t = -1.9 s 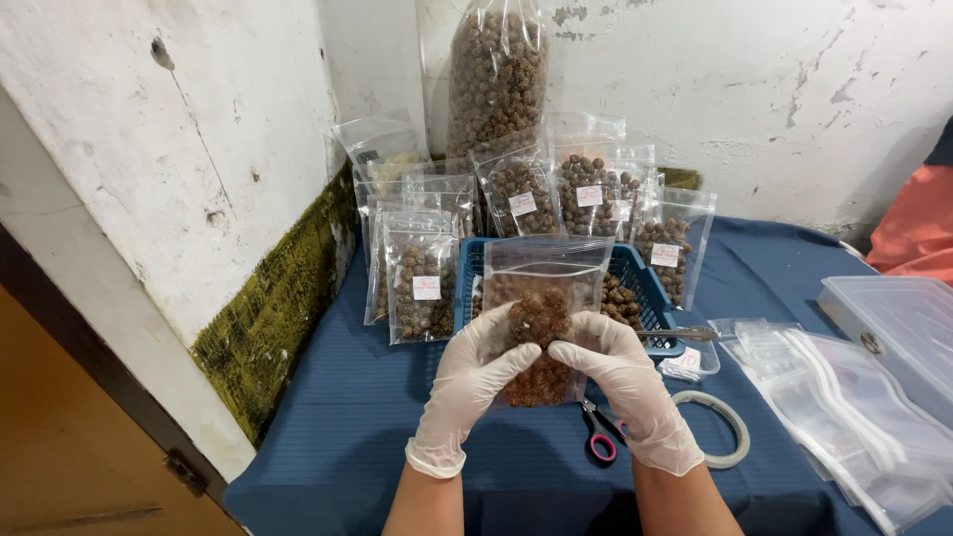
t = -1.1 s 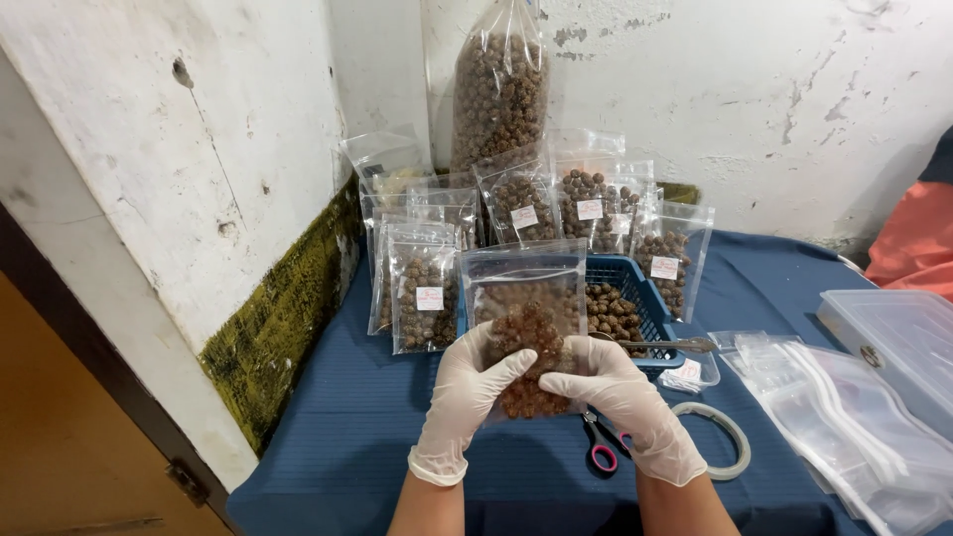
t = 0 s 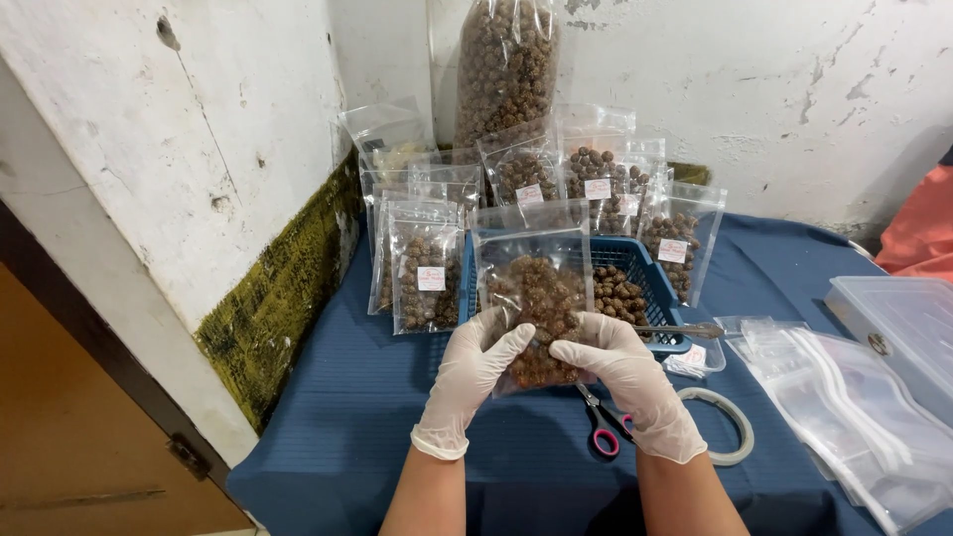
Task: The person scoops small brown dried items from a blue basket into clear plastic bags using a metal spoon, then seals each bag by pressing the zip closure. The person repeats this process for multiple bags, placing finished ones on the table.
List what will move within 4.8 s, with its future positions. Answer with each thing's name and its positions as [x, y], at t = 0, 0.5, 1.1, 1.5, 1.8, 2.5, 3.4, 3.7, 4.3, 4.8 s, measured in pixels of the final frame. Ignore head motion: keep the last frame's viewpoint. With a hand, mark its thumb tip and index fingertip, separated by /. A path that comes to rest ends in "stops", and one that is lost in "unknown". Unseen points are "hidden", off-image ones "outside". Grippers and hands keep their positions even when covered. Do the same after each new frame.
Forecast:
clear zip bag of brown dried balls, unlabeled: [536, 301] [525, 309] [541, 329] [544, 336] [526, 332] [518, 347] [477, 339] stops
metal spoon: [652, 329] [652, 329] [652, 329] [652, 329] [652, 329] [652, 329] [636, 323] [623, 294] [598, 304] [610, 290]
left hand: [547, 321]/[537, 298] [539, 318]/[524, 301] [544, 330]/[530, 304] [549, 340]/[538, 316] [520, 336]/[501, 306] [522, 341]/[476, 271] [508, 353]/[477, 292] stops
right hand: [545, 347]/[550, 329] [541, 366]/[547, 336] [548, 334]/[555, 311] [559, 317]/[559, 308] [606, 287]/[606, 276] [561, 298]/[559, 300] [644, 323]/[637, 316] [637, 293]/[625, 292] [601, 303]/[595, 306] [619, 295]/[604, 296]

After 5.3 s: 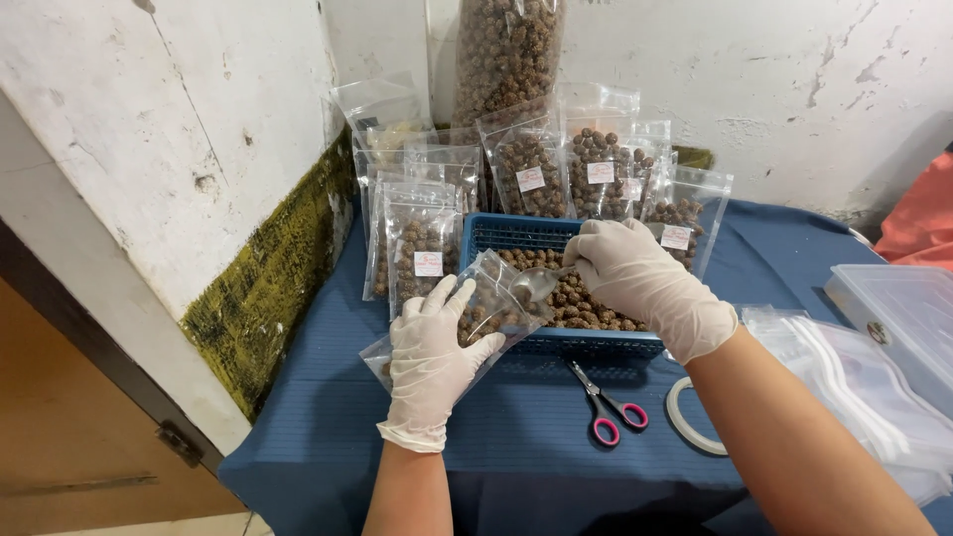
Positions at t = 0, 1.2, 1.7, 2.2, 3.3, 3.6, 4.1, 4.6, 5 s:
clear zip bag of brown dried balls, unlabeled: [469, 325] [466, 324] [467, 322] [465, 317] [536, 337] [538, 348] [550, 349] [538, 350] [546, 346]
metal spoon: [570, 271] [597, 257] [553, 266] [622, 267] [676, 333] stops
left hand: [501, 340]/[471, 285] [497, 336]/[466, 283] [498, 337]/[468, 283] [495, 328]/[459, 272] [523, 305]/[516, 273] [544, 313]/[542, 291] [558, 336]/[549, 311] [543, 320]/[543, 305] [538, 324]/[541, 298]
right hand: [581, 260]/[569, 264] [613, 258]/[599, 258] [564, 261]/[559, 262] [631, 262]/[625, 269] [585, 280]/[561, 287] [573, 304]/[565, 283] [563, 313]/[561, 297] [560, 316]/[554, 312] [576, 311]/[571, 306]

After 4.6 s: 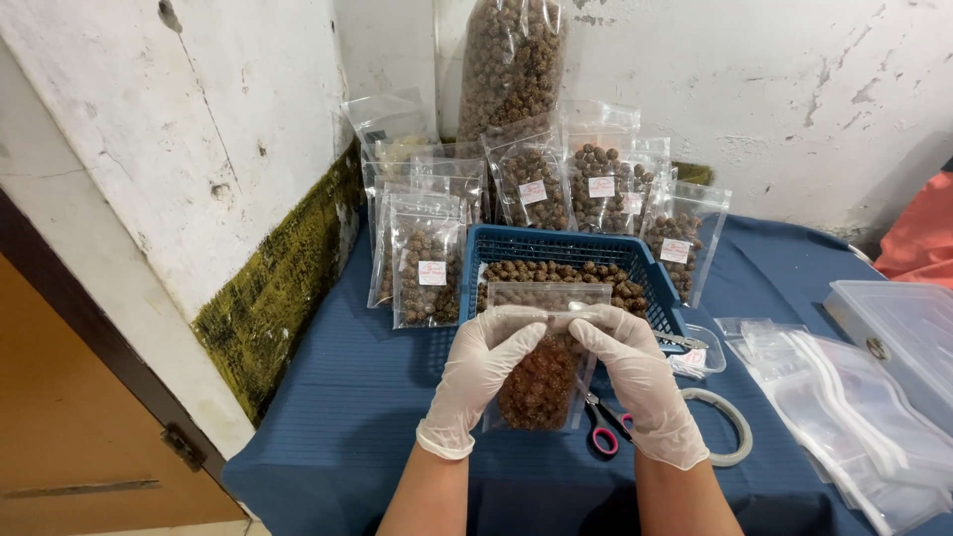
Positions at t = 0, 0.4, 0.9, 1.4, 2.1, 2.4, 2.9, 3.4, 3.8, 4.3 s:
clear zip bag of brown dried balls, unlabeled: [542, 356] [550, 352] [535, 332] [513, 341] [530, 364] [543, 360] [570, 375] [546, 376] [560, 382] [553, 381]
left hand: [547, 327]/[547, 312] [542, 330]/[545, 305] [544, 321]/[533, 290] [497, 318]/[494, 290] [519, 332]/[522, 325] [539, 338]/[542, 327] [577, 365]/[581, 360] [570, 392]/[566, 339] [576, 378]/[573, 378] [552, 359]/[555, 358]
right hand: [564, 324]/[558, 319] [579, 319]/[574, 314] [526, 354]/[528, 328] [565, 310]/[562, 285] [574, 339]/[575, 334] [594, 342]/[590, 318] [592, 359]/[590, 360] [583, 377]/[580, 367] [572, 390]/[579, 368] [591, 373]/[599, 329]

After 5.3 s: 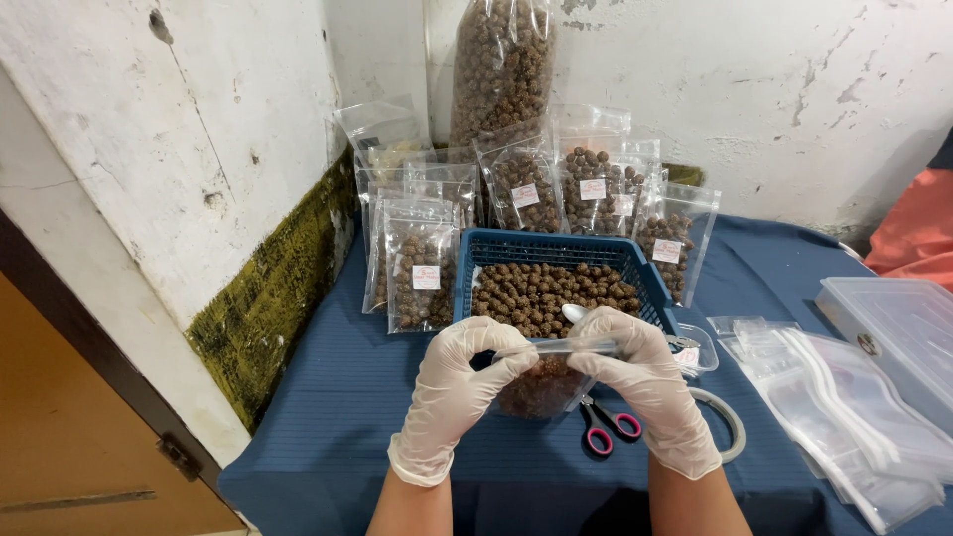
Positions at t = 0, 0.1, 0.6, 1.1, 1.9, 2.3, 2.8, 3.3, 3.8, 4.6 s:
clear zip bag of brown dried balls, unlabeled: [545, 375] [548, 378] [545, 372] [547, 377] [548, 377] [550, 377] [554, 382] [549, 368] [558, 384] [584, 395]
left hand: [535, 353]/[532, 357] [539, 356]/[535, 357] [539, 352]/[534, 350] [544, 356]/[536, 334] [534, 340]/[532, 338] [552, 355]/[544, 334] [556, 346]/[558, 340] [530, 333]/[534, 336] [556, 357]/[559, 353] [583, 375]/[580, 372]
right hand: [570, 359]/[567, 353] [560, 369]/[566, 357] [585, 356]/[590, 347] [590, 348]/[595, 349] [577, 345]/[585, 343] [581, 347]/[582, 329] [569, 347]/[568, 342] [592, 342]/[589, 330] [611, 370]/[638, 294] [597, 381]/[598, 373]

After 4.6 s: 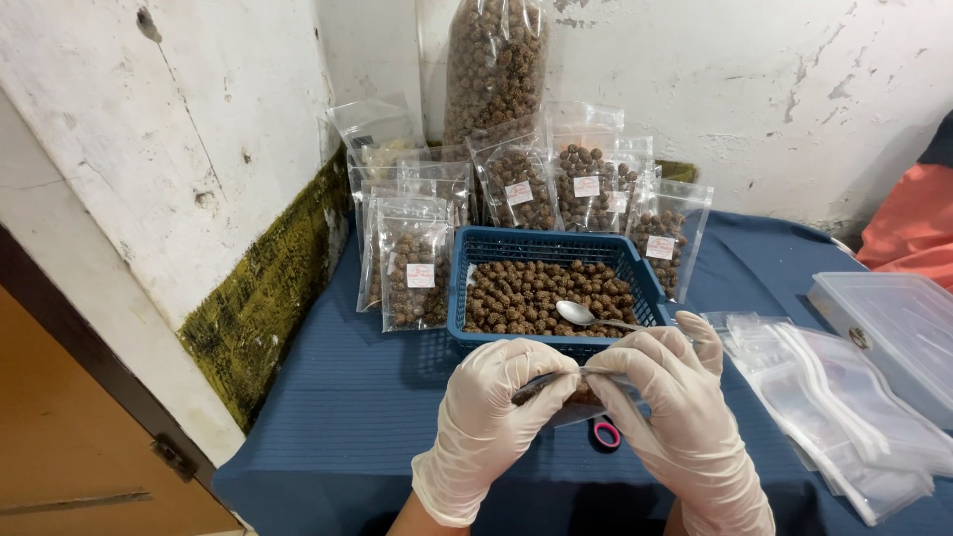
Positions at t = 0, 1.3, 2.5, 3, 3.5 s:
clear zip bag of brown dried balls, unlabeled: [576, 392] [547, 376] [412, 419] [430, 425] [421, 403]
left hand: [576, 372]/[573, 370] [512, 336]/[516, 346] [428, 404]/[426, 373] [451, 396]/[439, 357] [589, 379]/[588, 352]
right hand: [590, 378]/[591, 370] [606, 334]/[594, 336] [442, 453]/[438, 408] [511, 407]/[501, 359] [695, 340]/[686, 332]

